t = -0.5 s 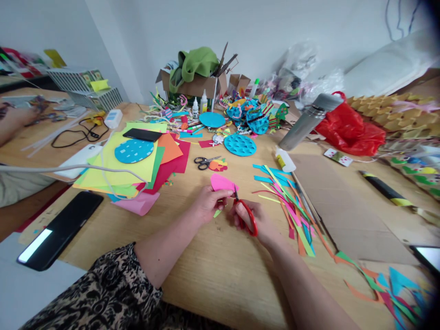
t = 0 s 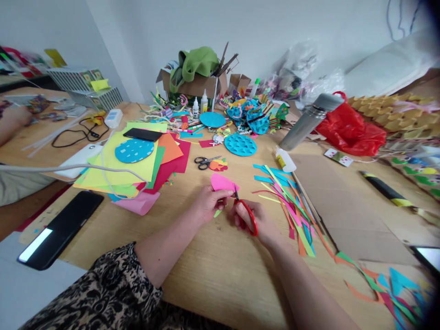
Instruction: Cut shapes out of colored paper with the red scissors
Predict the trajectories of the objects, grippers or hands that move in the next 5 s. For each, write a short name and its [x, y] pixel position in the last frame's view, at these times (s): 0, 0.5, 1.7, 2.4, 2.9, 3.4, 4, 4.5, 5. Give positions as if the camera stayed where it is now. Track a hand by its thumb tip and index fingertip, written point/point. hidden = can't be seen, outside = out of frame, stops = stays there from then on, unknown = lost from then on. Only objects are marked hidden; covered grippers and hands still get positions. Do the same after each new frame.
right hand: [232, 204]/[234, 218] [231, 204]/[235, 219] [231, 207]/[240, 221] [230, 210]/[240, 221] [238, 203]/[238, 221] [236, 205]/[238, 221] [232, 207]/[241, 221] stops

